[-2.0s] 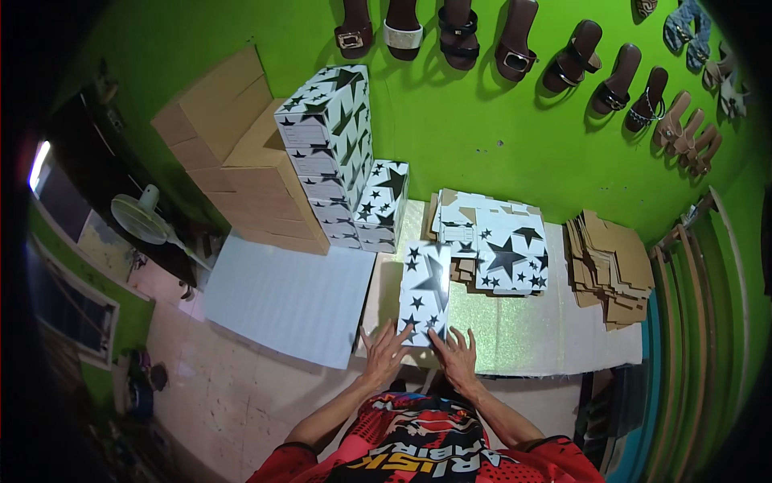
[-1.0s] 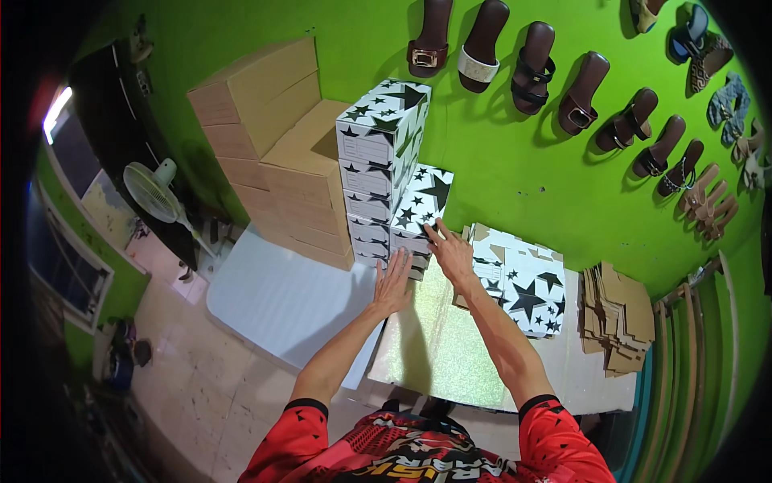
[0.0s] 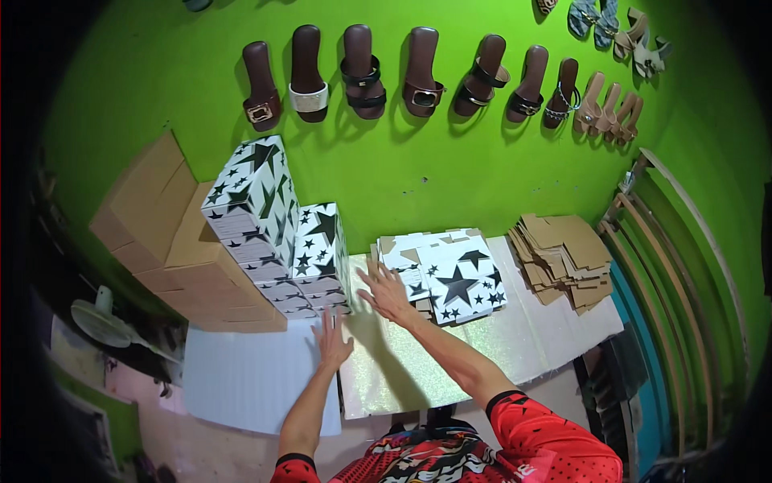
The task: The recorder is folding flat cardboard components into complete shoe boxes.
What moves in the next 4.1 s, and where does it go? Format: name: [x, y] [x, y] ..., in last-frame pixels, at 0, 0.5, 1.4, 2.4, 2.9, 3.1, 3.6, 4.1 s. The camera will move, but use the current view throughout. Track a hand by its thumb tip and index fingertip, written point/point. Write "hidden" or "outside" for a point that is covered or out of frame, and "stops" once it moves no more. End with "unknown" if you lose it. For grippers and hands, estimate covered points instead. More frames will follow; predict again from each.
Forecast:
white shoe box with black stars: [449, 280] [447, 282] [445, 292] [423, 365] [412, 376] [412, 378] [410, 374] [404, 373]
left hand: [353, 343]/[337, 307] [396, 329]/[388, 295] [408, 304]/[387, 287] [399, 341]/[388, 334] [389, 360]/[366, 334] [383, 362]/[367, 327] [365, 377]/[357, 359] [350, 374]/[360, 372]
right hand: [357, 293]/[357, 270] [446, 294]/[450, 278] [449, 267]/[445, 250] [442, 392]/[428, 383] [431, 396]/[431, 381] [446, 379]/[449, 358] [433, 359]/[446, 352] [436, 355]/[439, 332]

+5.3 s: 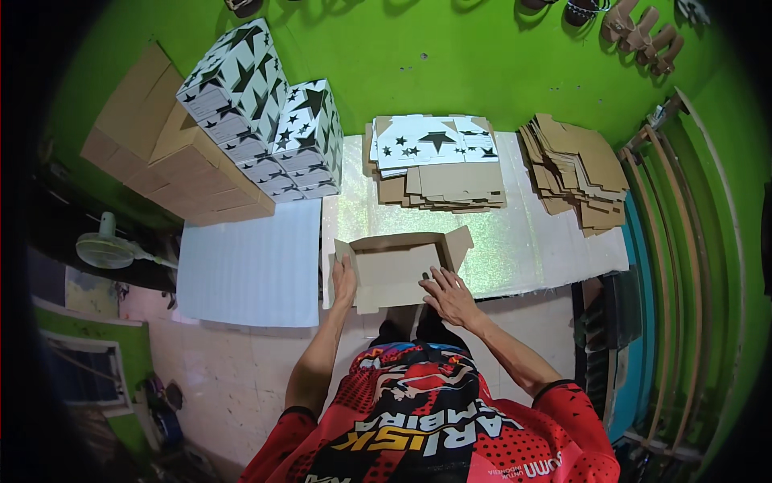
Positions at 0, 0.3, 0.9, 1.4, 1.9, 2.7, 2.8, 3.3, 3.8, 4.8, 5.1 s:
white shoe box with black stars: [396, 272] [398, 268] [405, 258] [399, 256] [404, 256] [405, 260] [404, 259] [407, 256] [406, 251] stops
left hand: [346, 252]/[350, 252] [370, 259]/[352, 240] [396, 279]/[393, 242] [385, 259]/[374, 231] unknown
right hand: [427, 299]/[424, 281] [423, 280]/[421, 257] [400, 243]/[404, 218] [403, 253]/[406, 225] [422, 270]/[427, 233] [429, 253]/[438, 230] [449, 250]/[449, 230] [458, 288]/[457, 263] [443, 259]/[475, 225] [438, 270]/[445, 244] [435, 272]/[439, 247]

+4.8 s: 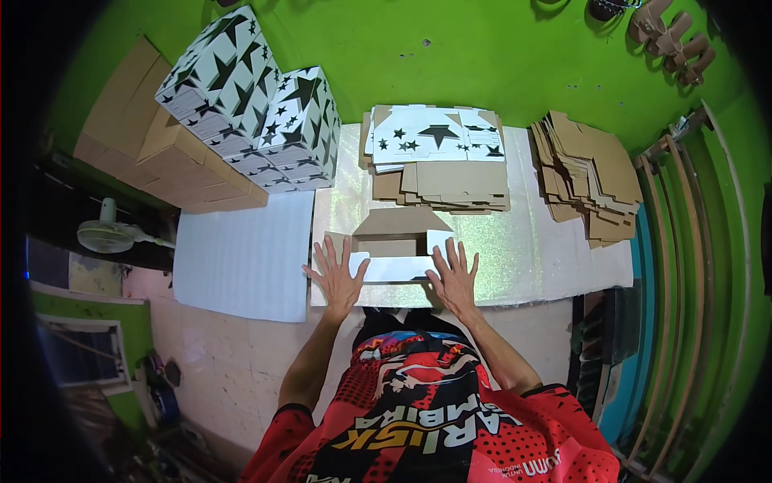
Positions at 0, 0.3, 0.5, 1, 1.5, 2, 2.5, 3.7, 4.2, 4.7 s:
left hand: [367, 262]/[346, 238] [367, 262]/[338, 241] [356, 259]/[313, 250] [384, 285]/[363, 246] [385, 290]/[372, 247] [384, 288]/[373, 247] [379, 260]/[350, 219] [379, 289]/[379, 259] unknown

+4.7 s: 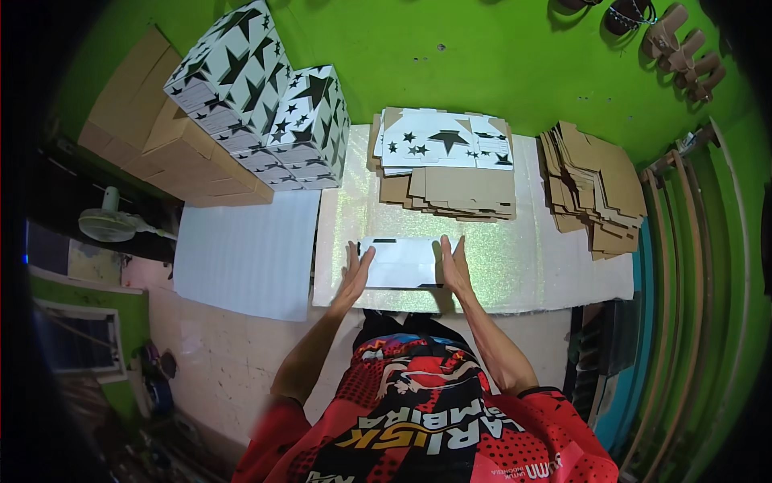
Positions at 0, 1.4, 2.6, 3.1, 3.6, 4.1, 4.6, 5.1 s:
white shoe box with black stars: [402, 262] [393, 263] [388, 266] [389, 267] [386, 266] [389, 263] [383, 263] [388, 278]
left hand: [366, 250]/[348, 243] [343, 244]/[336, 250] [343, 286]/[334, 275] [348, 318]/[340, 294] [353, 308]/[344, 292] [351, 292]/[333, 270] [350, 293]/[331, 274] [343, 294]/[333, 275]
right hand: [444, 236]/[466, 235] [445, 251]/[458, 244] [436, 279]/[445, 273] [440, 315]/[442, 289] [437, 305]/[440, 289] [405, 308]/[397, 295] [424, 274]/[427, 253] [445, 258]/[432, 252]

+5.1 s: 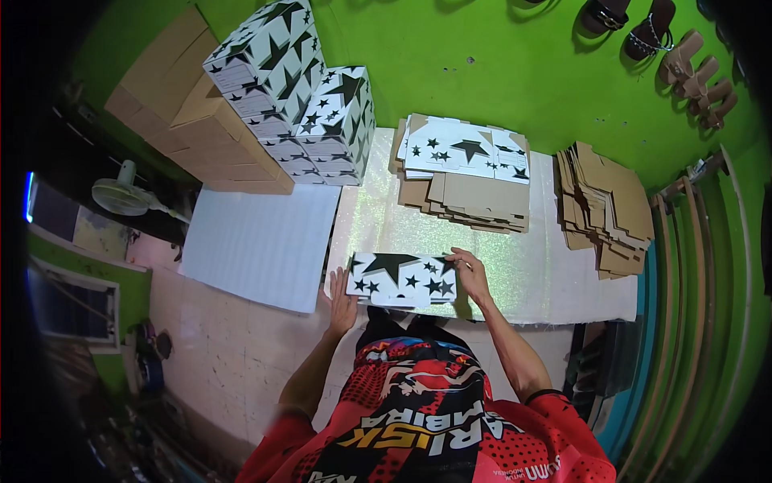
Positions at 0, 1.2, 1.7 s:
white shoe box with black stars: [402, 278] [402, 279] [407, 261]
left hand: [355, 289]/[347, 269] [382, 307]/[386, 283] [383, 270]/[393, 251]
right hand: [459, 264]/[447, 257] [424, 308]/[419, 284] [429, 271]/[421, 247]

